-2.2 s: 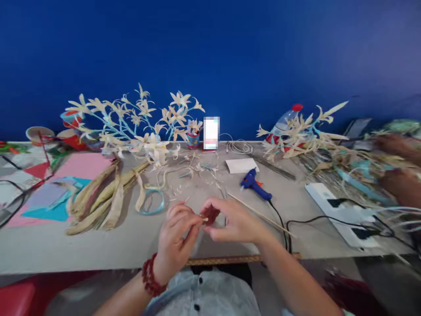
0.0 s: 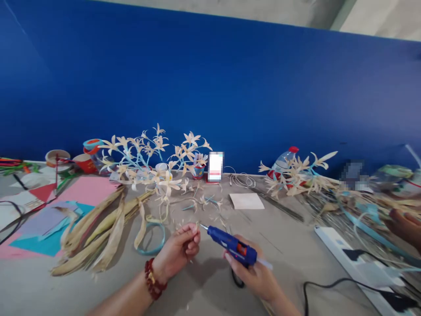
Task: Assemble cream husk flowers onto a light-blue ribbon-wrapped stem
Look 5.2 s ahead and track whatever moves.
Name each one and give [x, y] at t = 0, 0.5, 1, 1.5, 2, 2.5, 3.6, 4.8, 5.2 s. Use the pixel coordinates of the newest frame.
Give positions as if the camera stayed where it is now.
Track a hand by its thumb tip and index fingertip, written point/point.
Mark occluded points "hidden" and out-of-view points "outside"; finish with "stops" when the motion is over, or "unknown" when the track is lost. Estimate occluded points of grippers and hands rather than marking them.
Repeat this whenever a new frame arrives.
blue hot glue gun: [234, 246] [228, 246] [228, 246] [227, 246] [228, 246] [227, 246] [229, 246] [236, 234] [254, 218]
right hand: [229, 259]/[230, 241] [225, 256]/[229, 260] [225, 254]/[228, 259] [226, 256]/[228, 259] [227, 256]/[228, 258] [226, 255]/[229, 258] [227, 255]/[230, 259] [234, 242]/[234, 238] [256, 227]/[256, 221]

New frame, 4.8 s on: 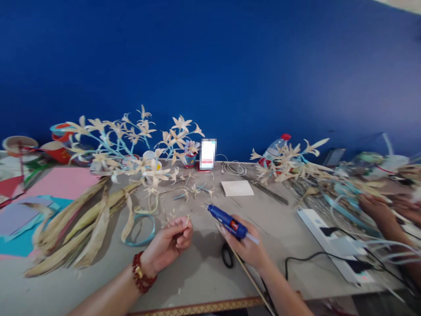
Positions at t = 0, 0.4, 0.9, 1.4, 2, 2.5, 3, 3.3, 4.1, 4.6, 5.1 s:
blue hot glue gun: [228, 223] [246, 204] [246, 207] [245, 202] stops
small cream husk piece: [189, 217] [189, 219] [191, 219] [189, 220] [191, 224] [195, 235] [208, 268] [206, 262] [199, 230] [205, 242] [206, 243]
long wooden stick: [247, 270] [247, 270] [247, 270] [247, 269] [278, 214] [279, 218] stops
left hand: [189, 224]/[188, 228] [191, 224]/[188, 230] [192, 225]/[190, 231] [190, 224]/[188, 232] [192, 226]/[188, 230] [198, 235]/[196, 239] [208, 265]/[208, 274] [207, 260]/[205, 267] [198, 230]/[197, 238] [204, 241]/[203, 250] [205, 243]/[203, 251]
right hand: [226, 229]/[225, 225] [246, 213]/[246, 207] [248, 213]/[249, 203] [244, 263]/[246, 257] [281, 213]/[282, 217] [225, 204]/[221, 205] [189, 218]/[183, 213] [184, 225]/[180, 226] [202, 233]/[197, 232] [212, 187]/[209, 186] [202, 189]/[200, 187]

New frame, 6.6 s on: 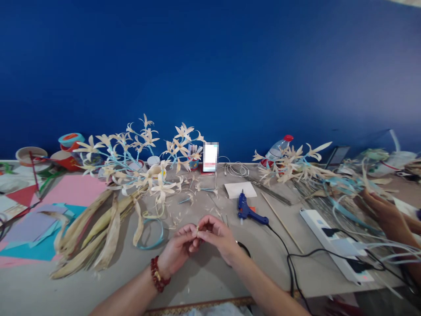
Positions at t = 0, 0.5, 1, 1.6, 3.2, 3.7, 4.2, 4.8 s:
left hand: [198, 232]/[195, 237] [198, 230]/[197, 236] [197, 231]/[195, 237] [196, 231]/[195, 236] [155, 197]/[156, 197] unknown
right hand: [198, 232]/[200, 229] [198, 230]/[201, 232] [197, 230]/[200, 232] [197, 230]/[200, 230] [199, 240]/[198, 244] [201, 240]/[200, 244] [203, 237]/[202, 238] [206, 247]/[197, 246]

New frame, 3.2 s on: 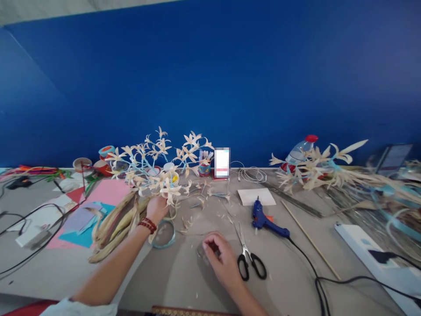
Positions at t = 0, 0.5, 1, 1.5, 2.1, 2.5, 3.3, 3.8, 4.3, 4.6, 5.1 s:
blue hot glue gun: [264, 219] [264, 219] [264, 219] [264, 219] [264, 219] [264, 219] [264, 219] [264, 219] [269, 220] [286, 214] [280, 211]
right hand: [206, 244]/[205, 248] [208, 245]/[207, 248] [210, 242]/[209, 243] [208, 250]/[201, 249] [215, 241]/[212, 218] [220, 234]/[210, 215] [292, 210]/[287, 205] [292, 224]/[287, 218] [279, 228]/[271, 216] [296, 221]/[287, 209] [293, 218]/[280, 208]

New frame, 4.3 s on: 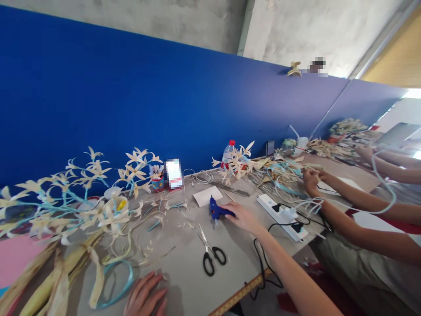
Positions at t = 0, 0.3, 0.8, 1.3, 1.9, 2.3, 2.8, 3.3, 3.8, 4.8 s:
blue hot glue gun: [218, 211] [226, 201] [222, 200] stops
right hand: [227, 214]/[220, 207] [235, 204]/[228, 197] [233, 203]/[225, 198] [211, 209]/[213, 209] [207, 212]/[206, 206] [211, 211]/[210, 207] [231, 217]/[230, 214] [234, 223]/[232, 222] [233, 228]/[231, 229] [228, 253]/[231, 252]

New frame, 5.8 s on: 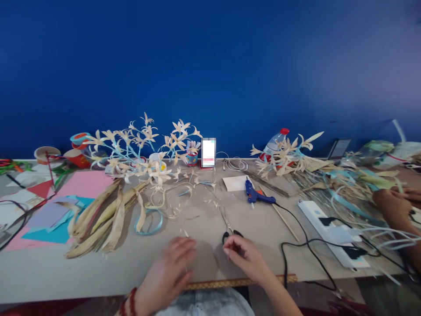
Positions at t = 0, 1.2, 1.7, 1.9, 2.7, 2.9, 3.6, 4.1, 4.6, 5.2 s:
black-handled scissors: [230, 231] [238, 236] [259, 233] stops
left hand: [189, 271]/[198, 251] [242, 271]/[238, 226] [205, 258]/[207, 222] [199, 272]/[206, 239] [222, 245]/[220, 254] [216, 253]/[210, 263] [206, 257]/[201, 267] [196, 258]/[192, 268] [198, 257]/[194, 265] [206, 243]/[213, 242]
right hand: [226, 249]/[227, 254] [243, 233]/[239, 231] [253, 242]/[249, 242] [242, 233]/[240, 234] [225, 242]/[225, 247] [234, 233]/[236, 240] [238, 227]/[235, 228] [287, 214]/[281, 219] [242, 225]/[235, 224] [218, 229]/[214, 232]

